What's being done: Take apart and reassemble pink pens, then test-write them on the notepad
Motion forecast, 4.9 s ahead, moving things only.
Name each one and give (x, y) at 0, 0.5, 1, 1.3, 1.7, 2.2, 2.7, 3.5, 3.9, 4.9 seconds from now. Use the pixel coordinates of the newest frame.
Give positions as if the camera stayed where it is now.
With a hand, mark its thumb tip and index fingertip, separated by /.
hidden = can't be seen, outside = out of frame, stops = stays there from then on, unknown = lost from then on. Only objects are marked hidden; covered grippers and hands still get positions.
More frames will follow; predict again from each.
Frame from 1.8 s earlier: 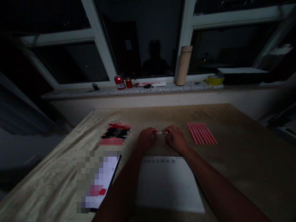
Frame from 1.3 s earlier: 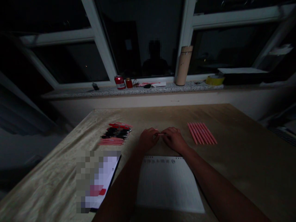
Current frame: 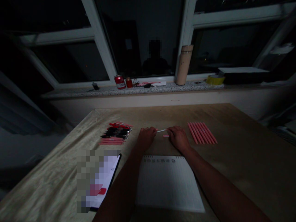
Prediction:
white pen refill: (161, 131) (161, 131) (161, 133) (160, 132) (161, 133) (161, 133) (160, 134) (156, 135) (158, 136) (159, 131)
left hand: (156, 132)/(156, 132) (156, 132)/(157, 132) (157, 133)/(159, 131) (157, 134)/(159, 132) (160, 134)/(160, 134) (160, 134)/(160, 135) (160, 134)/(160, 134) (158, 136)/(158, 136) (161, 137)/(160, 138) (158, 132)/(159, 132)
right hand: (170, 131)/(166, 131) (169, 131)/(166, 131) (169, 132)/(166, 133) (166, 133)/(164, 134) (165, 133)/(164, 135) (165, 134)/(164, 136) (165, 134)/(163, 135) (164, 137)/(164, 136) (163, 137)/(162, 137) (165, 132)/(163, 132)

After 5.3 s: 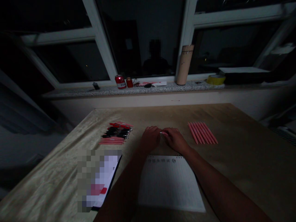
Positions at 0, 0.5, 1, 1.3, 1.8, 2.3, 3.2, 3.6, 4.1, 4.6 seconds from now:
white pen refill: (161, 133) (162, 132) (162, 123) (170, 121) (168, 124) stops
left hand: (161, 134)/(162, 132) (160, 132)/(162, 127) (163, 127)/(163, 124) (161, 128)/(162, 125) (162, 132)/(163, 128) (168, 137)/(168, 130) (153, 133)/(153, 128) (152, 133)/(152, 130) (147, 135)/(149, 132) (149, 134)/(150, 132)
right hand: (163, 135)/(162, 133) (164, 135)/(159, 132) (166, 132)/(164, 129) (166, 131)/(165, 127) (166, 132)/(165, 126) (168, 130)/(166, 124) (168, 130)/(167, 124) (168, 130)/(167, 125) stops

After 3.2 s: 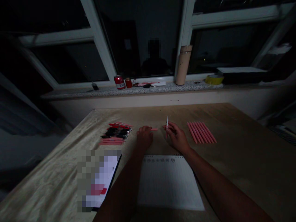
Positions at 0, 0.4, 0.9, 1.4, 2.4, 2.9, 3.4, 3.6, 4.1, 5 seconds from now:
left hand: (152, 133)/(152, 128) (152, 133)/(152, 130) (147, 135)/(149, 132) (149, 134)/(150, 132) (162, 119)/(162, 118) (165, 117)/(165, 116) (167, 119)/(166, 117) (167, 121)/(167, 119) (159, 127)/(161, 124) (153, 129)/(153, 129)

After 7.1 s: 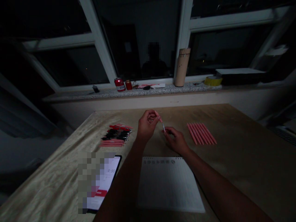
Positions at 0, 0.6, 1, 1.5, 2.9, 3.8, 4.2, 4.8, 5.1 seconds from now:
pink pen barrel: (158, 117) (163, 120) stops
left hand: (160, 117)/(158, 115) (165, 123)/(164, 120) (166, 125)/(165, 122) (165, 126)/(164, 124) (167, 126)/(166, 127) (167, 126)/(166, 122) (167, 126)/(165, 120) (166, 125)/(164, 120) (167, 125)/(163, 122)
right hand: (165, 134)/(163, 130) (166, 133)/(163, 128) (166, 133)/(165, 126) (165, 134)/(165, 126) (165, 134)/(166, 123) stops

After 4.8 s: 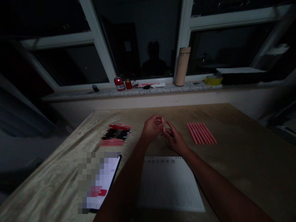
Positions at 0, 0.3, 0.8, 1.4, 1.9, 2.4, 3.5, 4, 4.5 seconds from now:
pink pen barrel: (163, 122) (163, 122) (163, 123) (163, 123) (163, 123) (162, 123) (171, 120) (170, 122) (170, 142)
pink pen clicker top: (164, 131) (164, 131) (164, 131) (164, 131) (164, 131) (164, 131) hidden (167, 136) (162, 132)
left hand: (166, 124)/(164, 119) (167, 125)/(163, 121) (167, 124)/(165, 124) (166, 124)/(165, 125) (168, 125)/(166, 127) (168, 124)/(165, 124) (174, 130)/(168, 132) (166, 129)/(164, 127) (162, 127)/(161, 131)
right hand: (165, 134)/(166, 121) (165, 134)/(166, 121) (165, 134)/(166, 122) (165, 134)/(165, 122) (165, 134)/(165, 122) (165, 134)/(166, 121) (168, 131)/(167, 129) (167, 131)/(167, 129) (167, 135)/(165, 134)

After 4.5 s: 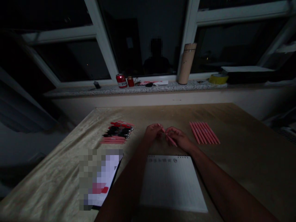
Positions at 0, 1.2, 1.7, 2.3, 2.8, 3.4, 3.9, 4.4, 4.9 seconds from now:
pink pen barrel: (172, 141) (175, 141) (176, 134) (195, 152) (189, 157) (179, 154) (188, 149) (191, 151) (191, 152)
pink pen clicker top: (164, 131) (187, 132) (186, 121) (208, 146) (199, 140) (174, 137) (196, 139) (201, 144) (200, 144)
left hand: (163, 125)/(163, 129) (167, 133)/(167, 137) (174, 140)/(171, 143) (176, 156)/(172, 156) (177, 151)/(177, 147) (175, 131)/(174, 127) (175, 146)/(175, 145) (176, 156)/(170, 156) (176, 156)/(171, 156)
right hand: (168, 134)/(167, 132) (190, 123)/(191, 132) (178, 121)/(176, 130) (180, 152)/(191, 156) (179, 153)/(189, 155) (168, 149)/(174, 152) (175, 152)/(184, 152) (181, 152)/(188, 155) (180, 154)/(187, 157)

